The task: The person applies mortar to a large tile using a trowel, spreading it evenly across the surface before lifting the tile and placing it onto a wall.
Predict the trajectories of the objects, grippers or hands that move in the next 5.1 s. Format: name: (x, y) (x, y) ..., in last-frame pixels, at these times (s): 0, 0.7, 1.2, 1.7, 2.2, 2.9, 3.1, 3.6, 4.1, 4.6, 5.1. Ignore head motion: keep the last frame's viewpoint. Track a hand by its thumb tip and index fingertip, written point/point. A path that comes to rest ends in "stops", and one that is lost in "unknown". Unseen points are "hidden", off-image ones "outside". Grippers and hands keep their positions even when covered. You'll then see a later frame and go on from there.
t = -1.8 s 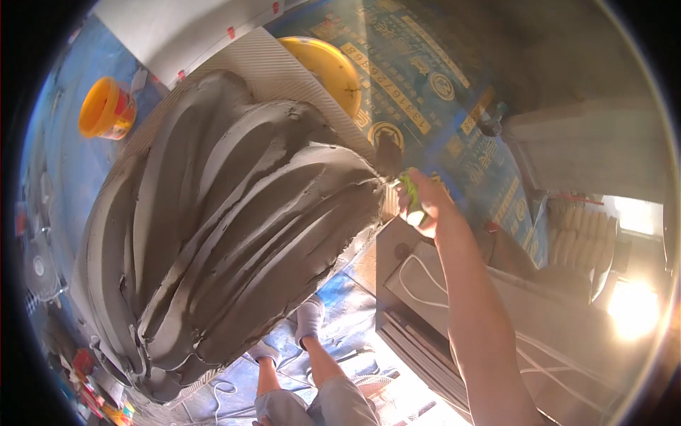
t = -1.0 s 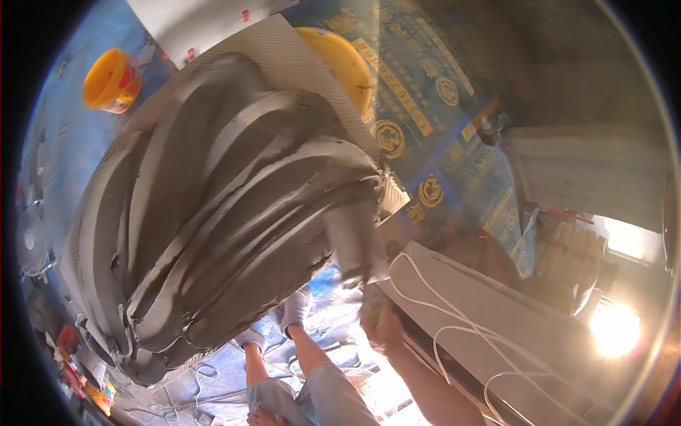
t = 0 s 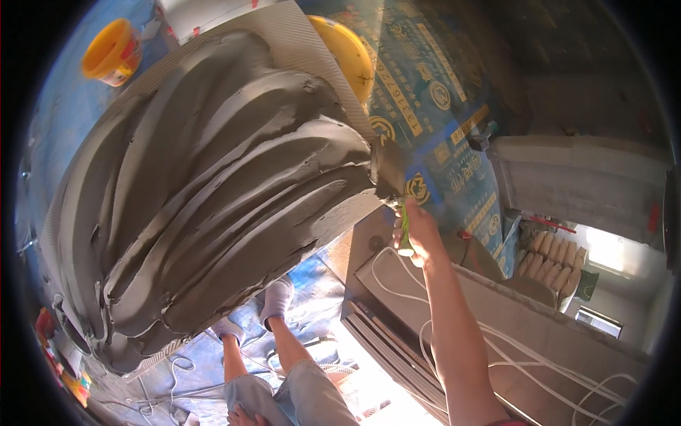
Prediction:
trowel with green handle: (392, 186) (326, 251) (213, 350) (238, 342) (145, 382) (201, 341) (186, 374) (152, 370) (123, 365) (93, 329) (75, 294)
left hand: (262, 417)/(242, 410) (258, 421)/(234, 412) (260, 421)/(239, 413) (263, 421)/(243, 414) (265, 417)/(252, 411) (258, 420)/(243, 414) (262, 419)/(247, 411) (258, 417)/(249, 411) (253, 416)/(243, 410) (242, 410)/(232, 399) (266, 399)/(257, 393)
right hand: (409, 197)/(397, 211) (329, 298)/(341, 303) (250, 369)/(251, 362) (254, 380)/(262, 378) (160, 409)/(168, 405) (224, 373)/(228, 365) (212, 393)/(209, 384) (178, 391)/(176, 384) (134, 378)/(127, 363) (98, 341)/(93, 318) (82, 314)/(96, 300)

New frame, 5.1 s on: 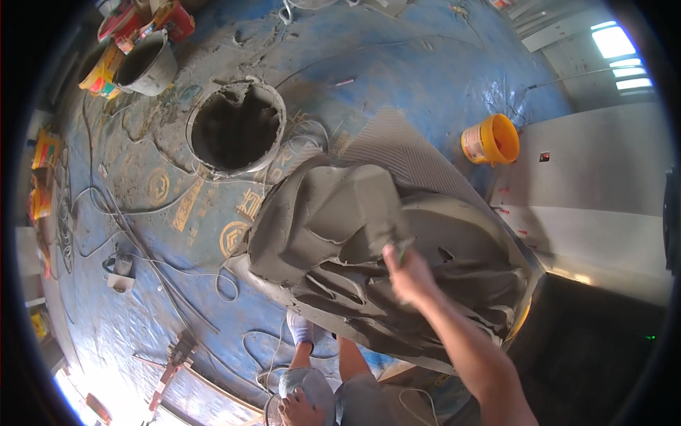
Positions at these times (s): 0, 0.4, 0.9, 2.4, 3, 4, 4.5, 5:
trowel with green handle: (384, 222) (418, 177) (438, 164) (341, 121) (343, 142) (372, 203) (285, 196) (291, 220)
left hand: (314, 406)/(299, 393) (329, 408)/(313, 401) (345, 408)/(326, 403) (304, 393)/(286, 378) (299, 396)/(273, 378) (297, 391)/(273, 372) stops
right hand: (385, 249)/(393, 261) (419, 210)/(430, 218) (456, 185)/(468, 182) (364, 121)/(359, 136) (360, 135)/(377, 149) (396, 226)/(389, 242) (288, 222)/(293, 237) (312, 257)/(327, 248)

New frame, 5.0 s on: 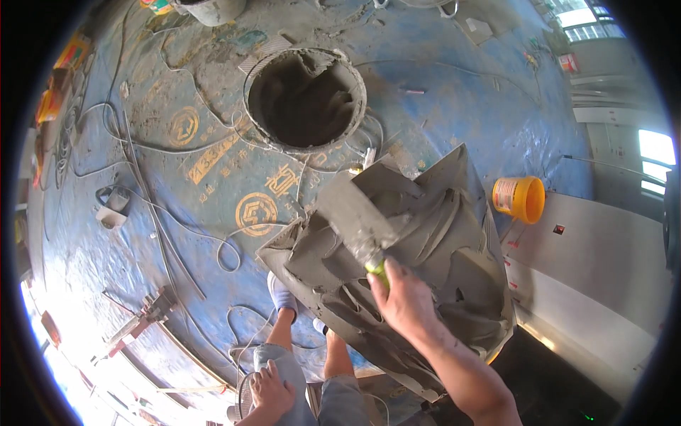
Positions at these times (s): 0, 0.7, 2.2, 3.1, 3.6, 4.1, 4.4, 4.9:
trowel with green handle: (360, 232) (382, 202) (318, 286) (450, 232) (454, 258) (495, 307) (491, 262) (521, 295)
left hand: (288, 385)/(267, 362) (289, 384)/(268, 361) (294, 381)/(279, 360) (274, 373)/(264, 356) (272, 369)/(262, 354) (284, 374)/(273, 359) (281, 375)/(272, 361) (277, 376)/(269, 361)
right hand: (374, 277)/(388, 271) (385, 233)/(391, 237) (340, 334)/(353, 321) (459, 262)/(448, 264) (457, 283)/(448, 284) (494, 319)/(484, 317) (487, 287)/(479, 287) (511, 309)/(510, 307)

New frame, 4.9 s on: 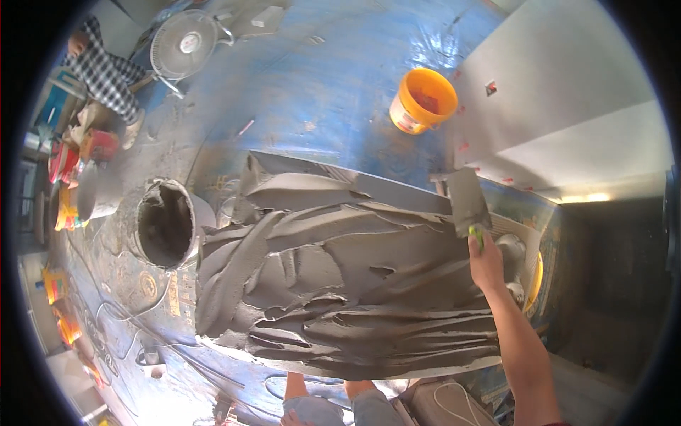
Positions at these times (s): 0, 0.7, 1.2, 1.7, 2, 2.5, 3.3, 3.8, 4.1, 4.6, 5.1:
trowel with green handle: (469, 210) (381, 192) (378, 234) (265, 323) (403, 340) (249, 349) (342, 366) (482, 298) (497, 308) (496, 349) (517, 297)
left hand: (303, 422)/(292, 412) (302, 420)/(290, 413) (282, 417)/(268, 406) (275, 420)/(260, 403) (274, 421)/(261, 404) (279, 423)/(267, 410) outside/(287, 412) outside/(294, 423) outside/(304, 425) (343, 419)/(326, 405) (351, 418)/(338, 406)
right hand: (466, 237)/(470, 233) (388, 206)/(385, 213) (382, 259)/(389, 255) (280, 359)/(297, 350) (404, 359)/(403, 362) (259, 393)/(271, 384) (352, 397)/(354, 395) (482, 330)/(491, 328) (492, 322)/(484, 331) (489, 367)/(480, 372) (513, 305)/(503, 303)

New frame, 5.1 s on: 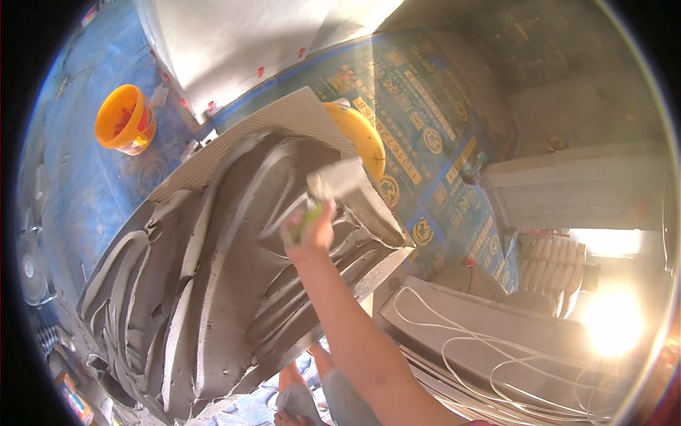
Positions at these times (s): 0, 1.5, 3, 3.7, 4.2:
trowel with green handle: (328, 187) (357, 207) (364, 166) (358, 201) (301, 126)
left hand: (299, 415)/(284, 409) (314, 397)/(294, 395) (309, 398)/(291, 395) (306, 398)/(287, 394) (319, 399)/(304, 399)
right hand: (333, 201)/(309, 214) (376, 241)/(370, 256) (368, 179)/(361, 191) (362, 215)/(348, 226) (298, 135)/(300, 150)

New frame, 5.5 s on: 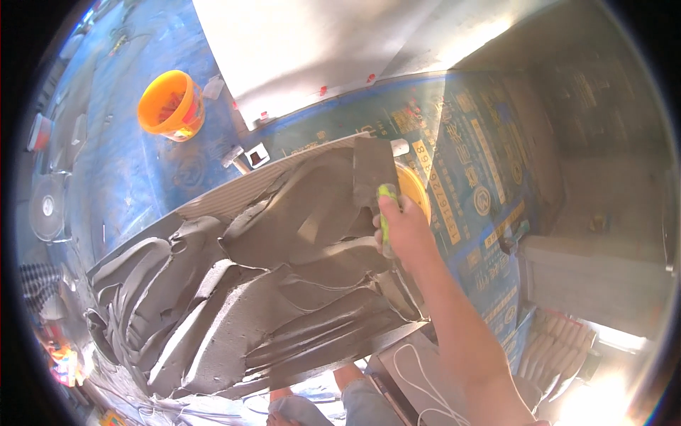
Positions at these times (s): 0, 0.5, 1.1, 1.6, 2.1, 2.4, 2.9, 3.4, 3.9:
trowel with green handle: (377, 183) (260, 163) (347, 128) (324, 126) (232, 290) (222, 304) (219, 265) (225, 198) (216, 247)
left hand: (295, 422)/(285, 418) (304, 423)/(290, 415) (310, 425)/(289, 418) (311, 423)/(292, 415) (293, 424)/(279, 417) outside/(266, 419) stops
right hand: (379, 195)/(374, 205) (274, 170)/(272, 185) (354, 154)/(372, 156) (334, 151)/(340, 161) (254, 306)/(259, 322) (249, 336)/(262, 321) (229, 276)/(237, 288) (233, 221)/(261, 214) (232, 259)/(253, 262)

